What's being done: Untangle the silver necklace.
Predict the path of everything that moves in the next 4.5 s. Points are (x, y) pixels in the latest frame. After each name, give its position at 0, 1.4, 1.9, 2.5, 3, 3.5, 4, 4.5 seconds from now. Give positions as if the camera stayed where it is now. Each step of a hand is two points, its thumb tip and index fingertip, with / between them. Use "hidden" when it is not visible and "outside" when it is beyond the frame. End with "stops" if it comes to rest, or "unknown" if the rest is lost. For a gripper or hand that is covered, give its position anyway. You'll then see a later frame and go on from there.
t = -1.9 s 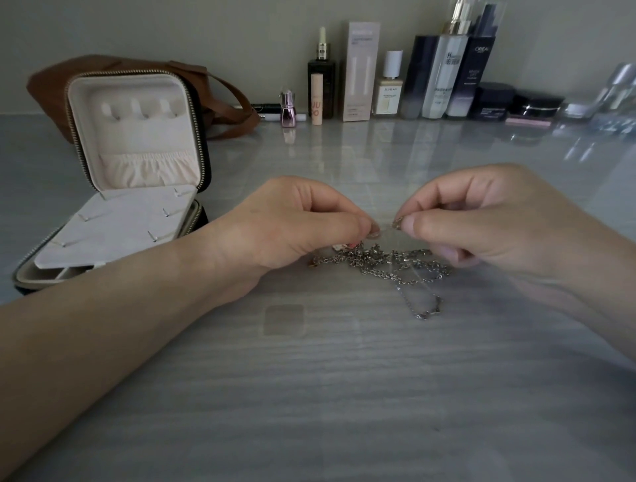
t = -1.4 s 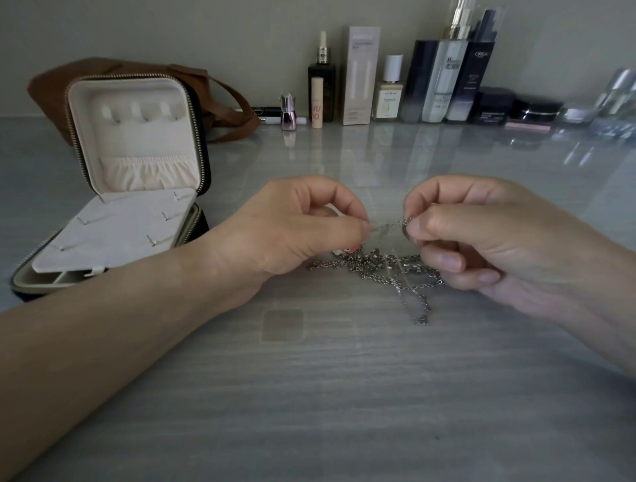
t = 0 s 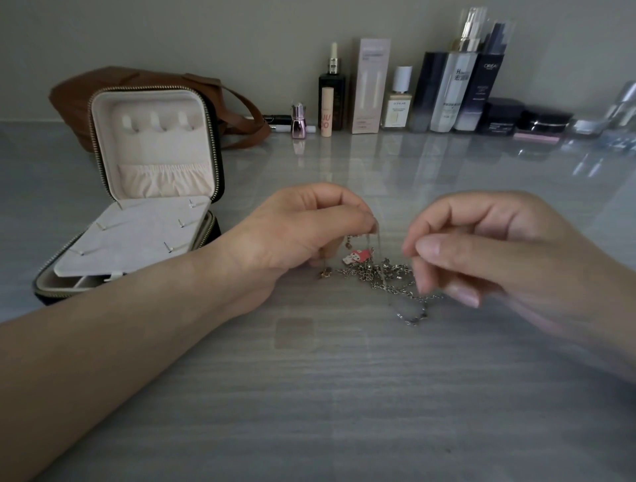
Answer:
tangled thin silver and gold necklaces: (376, 253) (384, 226) (380, 227) (387, 238) (379, 231) (379, 239) stops
left hand: (384, 230)/(376, 235) (371, 224)/(388, 226) (377, 221)/(392, 220) (384, 220)/(396, 217) (386, 212)/(402, 211) (386, 219)/(404, 215) (384, 220)/(401, 218) (392, 215)/(402, 214)
right hand: (413, 265)/(398, 258) (419, 223)/(422, 239) (432, 243)/(423, 265) (397, 271)/(367, 256) (399, 302)/(362, 245) (367, 282)/(359, 238) (372, 245)/(385, 249) (380, 253)/(390, 229)

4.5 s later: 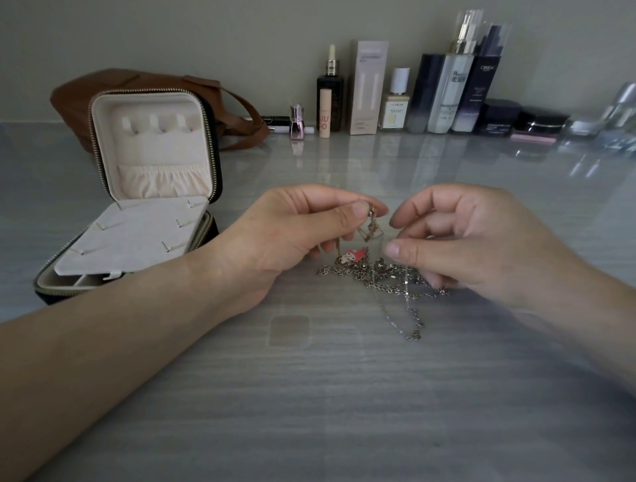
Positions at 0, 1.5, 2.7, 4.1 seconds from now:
tangled thin silver and gold necklaces: (374, 238) (377, 226) (365, 232) (366, 228)
left hand: (385, 215)/(395, 214) (370, 209)/(390, 219) (374, 203)/(389, 214) (369, 212)/(377, 217)
right hand: (374, 252)/(384, 229) (418, 212)/(418, 221) (372, 242)/(374, 255) (386, 247)/(374, 239)

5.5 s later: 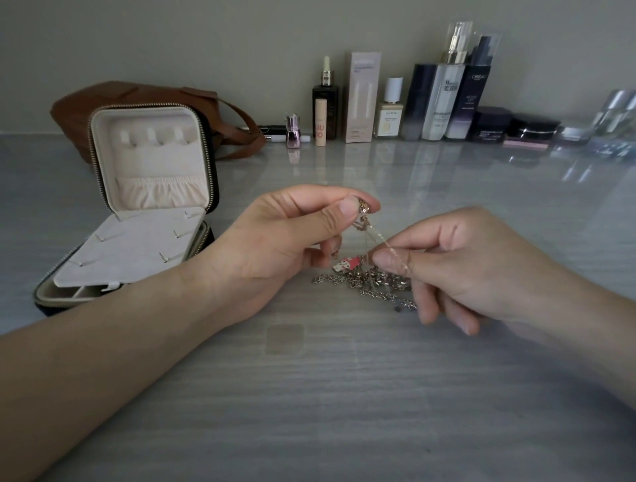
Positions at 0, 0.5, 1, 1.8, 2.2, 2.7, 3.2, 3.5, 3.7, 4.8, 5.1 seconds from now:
tangled thin silver and gold necklaces: (365, 227) (370, 219) (364, 233) (369, 237) (366, 246) (368, 264) (351, 266) (347, 264) (356, 261) (357, 251) (359, 257)
left hand: (359, 213)/(386, 217) (355, 218)/(378, 219) (360, 217)/(357, 233) (358, 245)/(370, 242) (373, 222)/(382, 233) (372, 247)/(378, 256) (341, 235)/(377, 259) (350, 236)/(380, 259) (347, 244)/(377, 251) (356, 256)/(364, 240) (363, 261)/(366, 248)
right hand: (367, 246)/(365, 256) (405, 210)/(409, 220) (408, 203)/(411, 207) (413, 196)/(415, 199) (387, 227)/(385, 218) (359, 277)/(381, 267) (355, 259)/(373, 269) (356, 259)/(356, 269) (362, 247)/(370, 265) (391, 216)/(401, 256) (369, 265)/(380, 244)

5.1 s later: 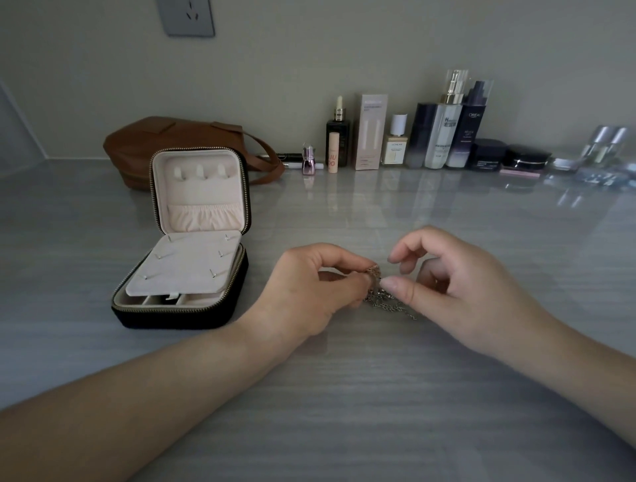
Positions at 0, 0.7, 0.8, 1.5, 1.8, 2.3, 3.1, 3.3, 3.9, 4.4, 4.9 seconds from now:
tangled thin silver and gold necklaces: (373, 275) (379, 272) (379, 273) (367, 251) (357, 245) (381, 306) (379, 302) (381, 300) (379, 297) (375, 299) (372, 302)
left hand: (376, 279)/(379, 269) (368, 264)/(374, 274) (368, 265)/(373, 274) (368, 248)/(371, 251) (355, 242)/(361, 251) (377, 293)/(384, 298) (373, 299)/(377, 299) (374, 303)/(378, 300) (371, 295)/(378, 301) (370, 301)/(375, 293) (367, 304)/(372, 297)
right hand: (381, 282)/(390, 265) (385, 274)/(391, 277) (387, 276)/(393, 278) (394, 273)/(386, 276) (405, 286)/(400, 297) (405, 332)/(407, 339) (390, 298)/(387, 304) (394, 296)/(393, 299) (400, 287)/(399, 292) (380, 278)/(378, 288) (382, 277)/(389, 293)

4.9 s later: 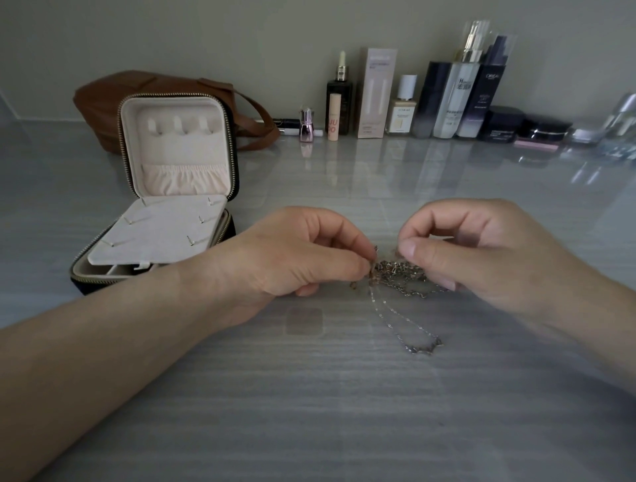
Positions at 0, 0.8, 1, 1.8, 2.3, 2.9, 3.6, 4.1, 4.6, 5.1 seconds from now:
tangled thin silver and gold necklaces: (377, 276) (392, 268) (393, 269) (386, 276) (383, 285) (398, 284) (406, 264) (399, 268) (385, 272) (386, 268)
left hand: (369, 279)/(377, 270) (375, 278)/(387, 266) (385, 286)/(391, 270) (398, 246)/(400, 245) (394, 255)/(392, 254) (359, 211)/(366, 240) (382, 243)/(379, 250) (388, 242)/(390, 274) (378, 250)/(370, 278) (371, 242)/(363, 269)
right hand: (388, 247)/(397, 265) (409, 237)/(420, 238) (415, 229)/(414, 238) (415, 239)/(421, 243) (405, 256)/(404, 262) (389, 264)/(386, 267) (399, 240)/(400, 250) (388, 245)/(396, 240) (367, 284)/(377, 260) (383, 259)/(380, 259)

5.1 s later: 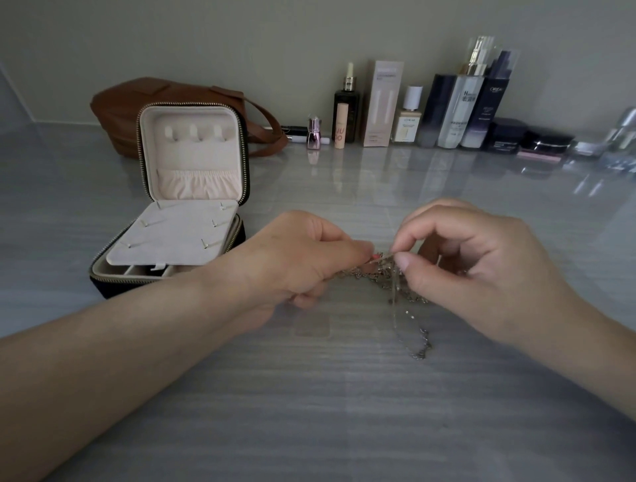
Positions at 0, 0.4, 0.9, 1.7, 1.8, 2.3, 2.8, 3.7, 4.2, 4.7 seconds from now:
tangled thin silver and gold necklaces: (393, 274) (403, 281) (400, 288) (405, 270) (407, 272) (405, 289) (397, 301) (394, 286) (388, 289) (388, 301)
right hand: (390, 265)/(387, 266) (440, 277)/(429, 270) (429, 296)/(441, 297) (415, 271)/(454, 247) (431, 262)/(463, 247) (437, 271)/(457, 260) (377, 303)/(383, 298) (427, 250)/(408, 259) (446, 232)/(417, 237) (384, 276)/(368, 285)

